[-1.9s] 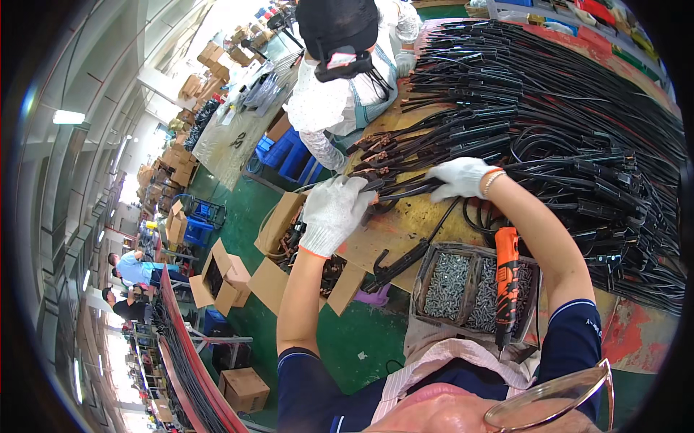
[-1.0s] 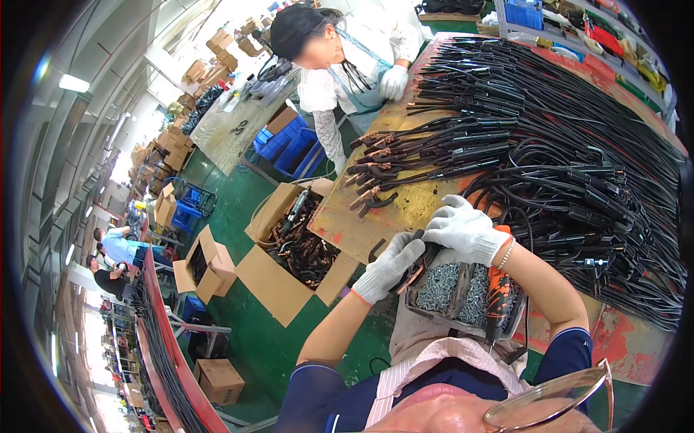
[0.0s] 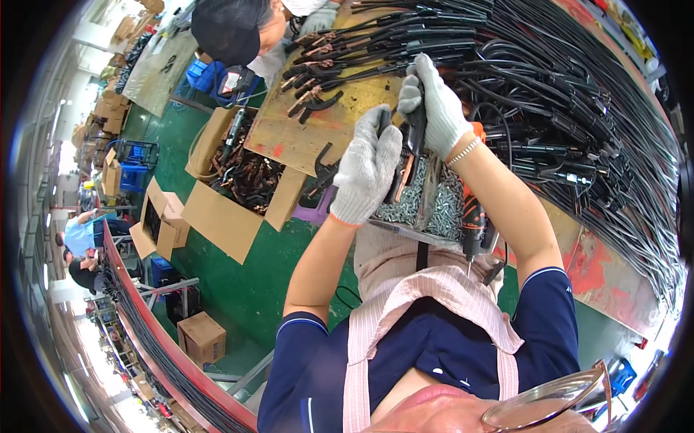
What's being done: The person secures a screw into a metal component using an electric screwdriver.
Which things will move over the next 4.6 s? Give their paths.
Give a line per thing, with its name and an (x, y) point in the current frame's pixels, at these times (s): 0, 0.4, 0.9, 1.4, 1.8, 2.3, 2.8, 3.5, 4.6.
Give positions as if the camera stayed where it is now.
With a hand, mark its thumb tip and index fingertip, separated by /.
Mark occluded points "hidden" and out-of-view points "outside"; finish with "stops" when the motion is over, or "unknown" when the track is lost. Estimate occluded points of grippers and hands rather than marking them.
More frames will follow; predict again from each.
orange electric screwdriver: (473, 200) (473, 200) (473, 200) (473, 200) (478, 187) (534, 192) (467, 171) (444, 168) (453, 125)
black electrode holder with cable: (410, 146) (412, 145) (422, 134) (370, 130) (378, 124) (378, 132) (382, 130) stops
left hand: (397, 132)/(385, 112) (399, 120)/(390, 102) (413, 117)/(409, 97) (394, 128)/(388, 131) (384, 119)/(395, 129) (396, 123)/(396, 120) (400, 124)/(394, 119) (405, 126)/(395, 120) (343, 119)/(394, 122)
right hand: (420, 59)/(413, 72) (414, 61)/(410, 76) (419, 57)/(414, 67) (465, 136)/(473, 113) (475, 199)/(502, 161) (583, 200)/(579, 136) (504, 151)/(510, 116) (471, 162)/(483, 125) (493, 101)/(505, 65)

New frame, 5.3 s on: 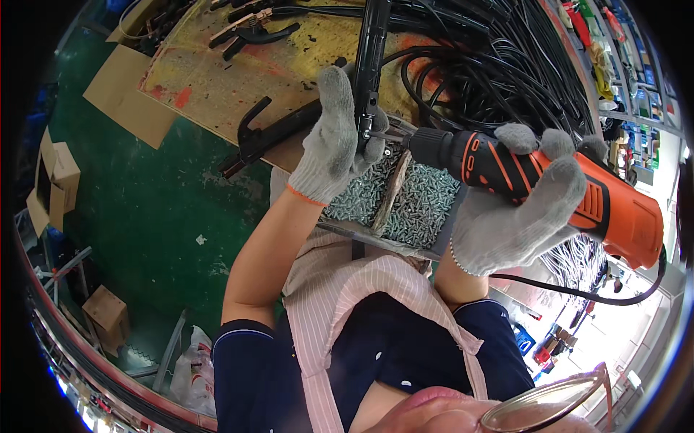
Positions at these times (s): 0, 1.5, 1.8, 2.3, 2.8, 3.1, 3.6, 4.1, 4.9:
orange electric screwdriver: (540, 184) (531, 222) (528, 227) (531, 242) (530, 243) (530, 246) (538, 241) (560, 181) (539, 141)
black electrode holder with cable: (367, 92) (328, 75) (323, 82) (319, 79) (319, 81) (321, 81) (325, 85) (350, 89) (363, 91)
small silver screw: hidden hidden hidden hidden hidden hidden (442, 212) (408, 134) (375, 104)
left hand: (324, 67)/(371, 81) (373, 87)/(378, 103) (373, 103)/(375, 95) (365, 101)/(375, 91) (367, 102)/(374, 90) (368, 103)/(373, 89) (376, 104)/(371, 88) (391, 118)/(362, 82) (397, 118)/(357, 83)
right hand: (572, 172)/(588, 135) (545, 209)/(566, 186) (536, 215)/(557, 191) (543, 233)/(563, 210) (535, 233)/(558, 209) (535, 232)/(559, 207) (569, 239)/(581, 221) (612, 189)/(617, 167) (574, 120)/(586, 104)

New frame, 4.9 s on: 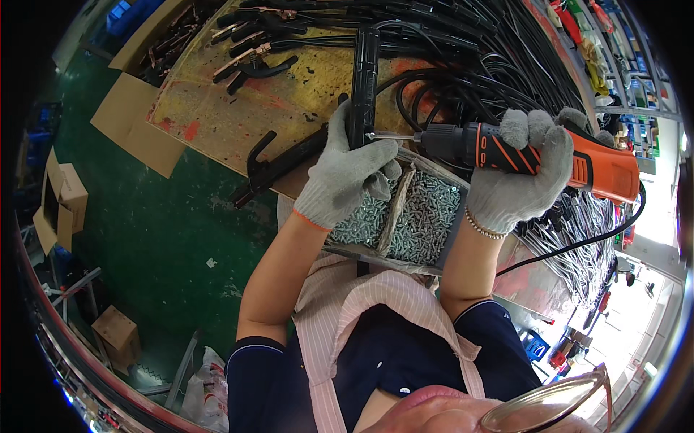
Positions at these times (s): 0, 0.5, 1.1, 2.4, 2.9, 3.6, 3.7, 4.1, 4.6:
orange electric screwdriver: (531, 154) (542, 170) (535, 153) (447, 194) (466, 211) (466, 222) stops
black electrode holder with cable: (361, 117) (365, 116) (364, 120) (324, 169) (333, 174) stops
black electrode holder with cable: hidden hidden hidden (327, 41) (327, 41) (314, 45) (316, 44) (325, 4) (305, 106)
left hand: (394, 145)/(355, 111) (398, 145)/(355, 110) (398, 147)/(359, 120) (288, 207)/(286, 157) (271, 91)/(266, 71) (242, 72)/(247, 68) (241, 67)/(243, 65) (254, 3)/outside (288, 96)/(283, 70)
right hand: (559, 135)/(571, 116) (553, 138)/(578, 114) (520, 117)/(558, 97) (442, 203)/(472, 172) (449, 197)/(474, 167) (393, 54)/(390, 50) (394, 54)/(390, 50) (385, 50)/(380, 23) (369, 111)/(348, 69)

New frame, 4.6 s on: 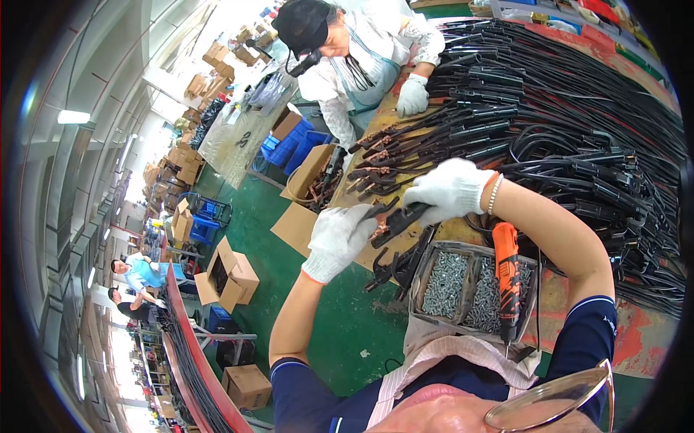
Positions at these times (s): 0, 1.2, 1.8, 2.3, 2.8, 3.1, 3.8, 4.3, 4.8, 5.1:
orange electric screwdriver: (507, 277) (507, 277) (507, 277) (507, 277) (507, 277) (513, 275) (515, 267) (501, 247) (517, 248) (515, 248)
black electrode holder with cable: (385, 227) (429, 231) (444, 247) (449, 229) (435, 235) (429, 233) (422, 229) stops
left hand: (376, 224)/(373, 211) (406, 224)/(440, 236) (430, 232)/(418, 203) (459, 242)/(442, 210) (454, 245)/(436, 225) (437, 231)/(440, 232) (440, 220)/(441, 223) stops
right hand: (429, 222)/(414, 200) (464, 186)/(452, 174) (449, 159)/(443, 169) (468, 146)/(460, 160) (509, 272)/(523, 236) (512, 280)/(539, 249) (547, 247)/(557, 210) (519, 225)/(530, 201) (544, 218)/(550, 199) (535, 217)/(545, 202)

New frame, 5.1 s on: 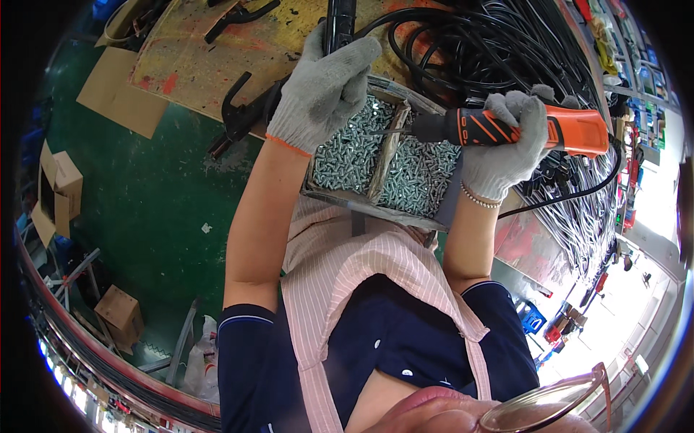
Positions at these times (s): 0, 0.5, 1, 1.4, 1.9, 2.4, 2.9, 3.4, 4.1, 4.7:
orange electric screwdriver: (512, 128) (515, 126) (514, 123) (513, 112) (510, 113) (555, 160) (536, 176) (524, 171) (536, 230) (523, 211)
black electrode holder with cable: (338, 45) (338, 42) (335, 43) (336, 45) (337, 45) (336, 42) (367, 113) (367, 116) (375, 108) (375, 104)
small silver screw: hidden hidden hidden hidden hidden (399, 141) (382, 159) (371, 160) (384, 171) (376, 168)
left hand: (376, 44)/(364, 52) (372, 40)/(365, 48) (372, 47)/(360, 45) (370, 45)/(365, 52) (369, 45)/(365, 52) (372, 49)/(363, 55) (327, 102)/(380, 112) (320, 107)/(377, 116) (343, 114)/(367, 96) (344, 114)/(370, 102)
right hand: (536, 102)/(544, 91) (531, 102)/(542, 96) (533, 98)/(542, 92) (530, 82)/(546, 78) (526, 86)/(545, 79) (593, 143)/(592, 130) (576, 160)/(577, 146) (561, 151)/(567, 137) (558, 209)/(587, 174) (549, 200)/(569, 169)

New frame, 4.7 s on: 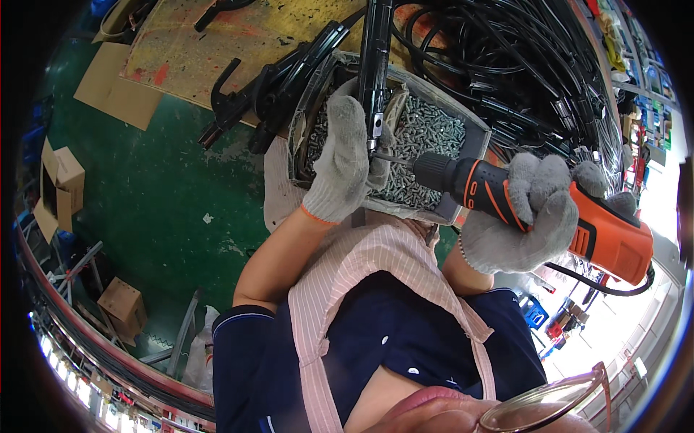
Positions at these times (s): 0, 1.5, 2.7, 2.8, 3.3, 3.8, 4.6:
orange electric screwdriver: (534, 206) (542, 202) (561, 199) (562, 188) (528, 130) (557, 180) (575, 171)
black electrode holder with cable: (373, 87) (349, 102) (352, 96) (358, 97) (367, 101) (372, 102) (373, 104)
small silver screw: hidden hidden (430, 168) (423, 156) (376, 123) (384, 124) (382, 123)
left hand: (338, 96)/(370, 86) (395, 126)/(379, 102) (397, 132)/(365, 96) (401, 136)/(357, 88) (404, 134)/(368, 91) (405, 129)/(368, 88) (405, 135)/(372, 97)
right hand: (562, 195)/(583, 161) (544, 185)/(564, 167) (600, 199)/(605, 184) (606, 189)/(608, 174) (568, 117)/(566, 109) (593, 168)/(614, 138) (561, 131)/(602, 106)

